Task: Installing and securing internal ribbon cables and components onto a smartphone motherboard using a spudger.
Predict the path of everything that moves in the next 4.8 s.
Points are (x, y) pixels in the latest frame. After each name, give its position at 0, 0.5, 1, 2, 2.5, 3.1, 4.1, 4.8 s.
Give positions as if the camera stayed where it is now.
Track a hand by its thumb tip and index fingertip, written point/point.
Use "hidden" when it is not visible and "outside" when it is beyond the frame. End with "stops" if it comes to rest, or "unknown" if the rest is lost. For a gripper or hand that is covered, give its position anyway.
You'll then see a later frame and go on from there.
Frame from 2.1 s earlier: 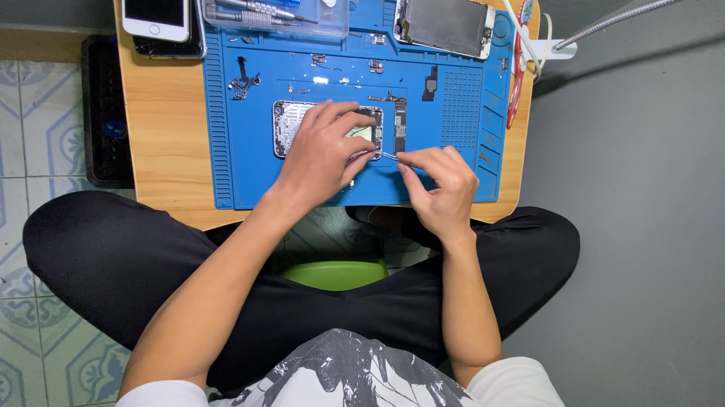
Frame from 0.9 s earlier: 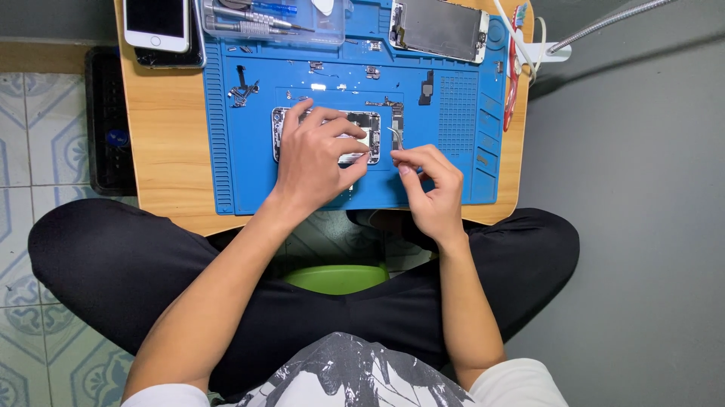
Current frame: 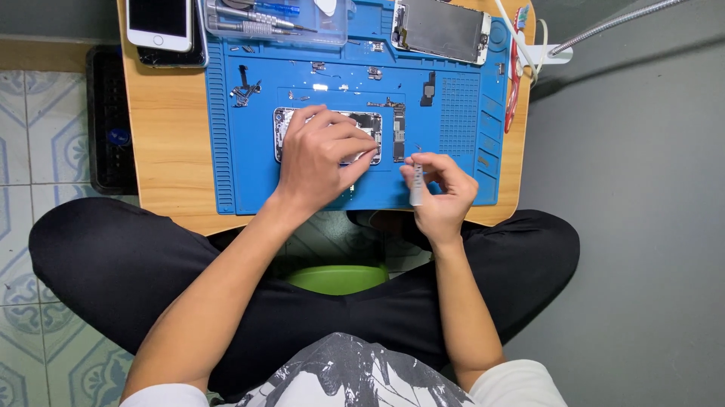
curved metal tweezers: (418, 181) (420, 175) (420, 174) (427, 171) (428, 169) (429, 169) (431, 166) (436, 169)
left hand: (373, 149)/(374, 150) (377, 150)/(378, 151) (378, 152)/(378, 151) (376, 152)/(385, 147) (374, 151)/(381, 147) (379, 155)/(385, 148) (379, 158)/(384, 157) (380, 155)/(389, 155)
right hand: (404, 163)/(411, 160) (403, 163)/(397, 161) (402, 163)/(395, 162) (407, 161)/(402, 156) (410, 161)/(404, 155) (410, 161)/(402, 157) (423, 154)/(405, 159) (428, 157)/(410, 158)

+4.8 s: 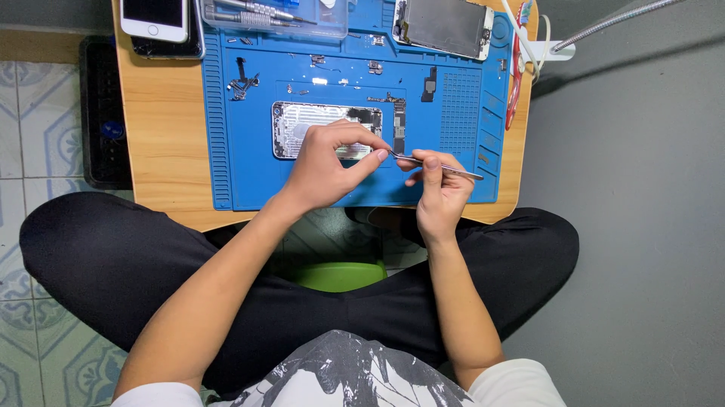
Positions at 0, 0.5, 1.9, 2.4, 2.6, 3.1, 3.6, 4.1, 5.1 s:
curved metal tweezers: (437, 166) (433, 167) (411, 172) stops
left hand: (381, 151)/(389, 152) (380, 155)/(387, 153) (360, 160)/(363, 157) (361, 159)/(365, 157) (360, 159)/(365, 157) (361, 159)/(364, 158) (362, 160)/(366, 158) (361, 160)/(368, 159) (358, 160)/(364, 153)
right hand: (429, 154)/(410, 155) (426, 157)/(407, 158) (390, 158)/(381, 161) stops

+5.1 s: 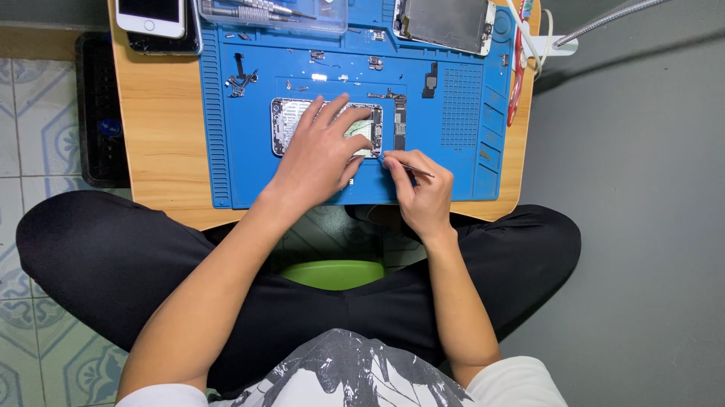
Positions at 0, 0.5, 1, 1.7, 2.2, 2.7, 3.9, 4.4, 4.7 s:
curved metal tweezers: (412, 168) (429, 162) (493, 132) (476, 111) (472, 102) (480, 126) stops
small blue screwdriver: hidden outside outside outside outside outside (448, 79) (460, 112) (457, 104)
right hand: (390, 156)/(382, 158) (413, 151)/(406, 152) (498, 124)/(500, 110) (474, 124)/(479, 110) (476, 109)/(478, 104) (301, 3)/outside (466, 83)/(468, 70) (459, 109)/(457, 95) (455, 110)/(463, 82)

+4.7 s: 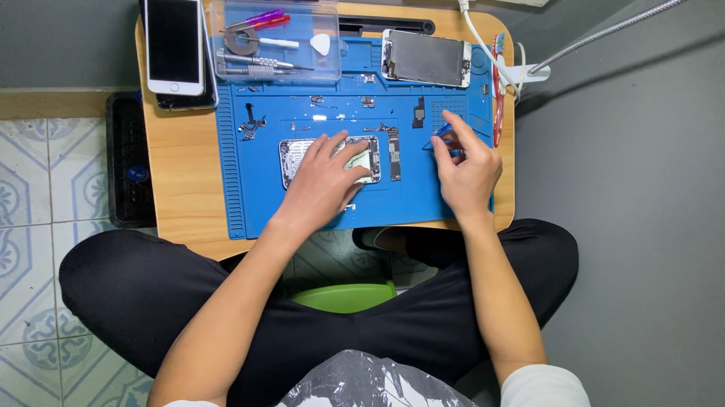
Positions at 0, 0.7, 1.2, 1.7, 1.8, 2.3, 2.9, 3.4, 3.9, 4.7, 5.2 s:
small blue screwdriver: (442, 133) (394, 175) (391, 172) (390, 173) (391, 173) (390, 171) (386, 174) (383, 174) stops
right hand: (441, 138)/(445, 114) (394, 178)/(401, 163) (392, 175)/(399, 159) (390, 174)/(398, 160) (391, 174)/(399, 158) (389, 174)/(397, 157) (381, 176)/(383, 159) (382, 175)/(378, 167) (386, 174)/(381, 165) (380, 175)/(375, 171) (382, 173)/(381, 175)

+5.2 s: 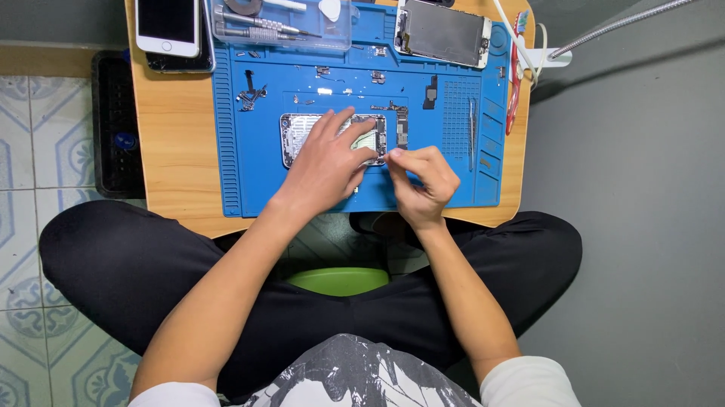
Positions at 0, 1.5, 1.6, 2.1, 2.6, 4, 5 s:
small blue screwdriver: (389, 156) (387, 156) (388, 157) (393, 158) (388, 158) (398, 157) (397, 174)
right hand: (390, 154)/(390, 156) (386, 155)/(384, 157) (387, 154)/(386, 154) (385, 156)/(391, 151) (383, 157)/(386, 152) (392, 154)/(403, 140) (384, 165)/(380, 155)

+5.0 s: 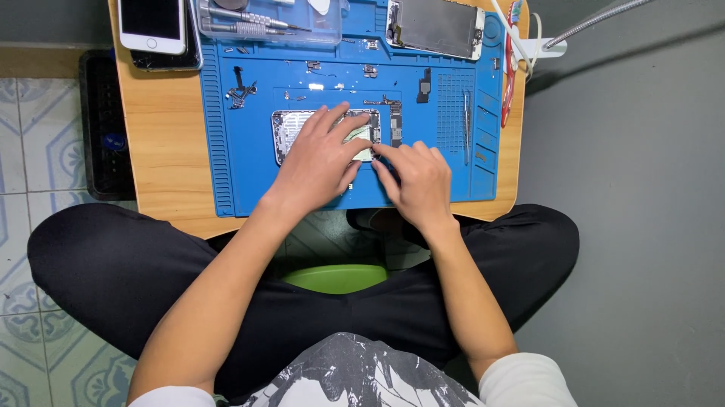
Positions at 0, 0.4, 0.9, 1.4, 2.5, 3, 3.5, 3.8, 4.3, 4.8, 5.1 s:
left hand: (356, 163)/(366, 148) (356, 161)/(367, 146) (356, 162)/(367, 149) (356, 162)/(365, 152) (355, 162)/(372, 138) stops

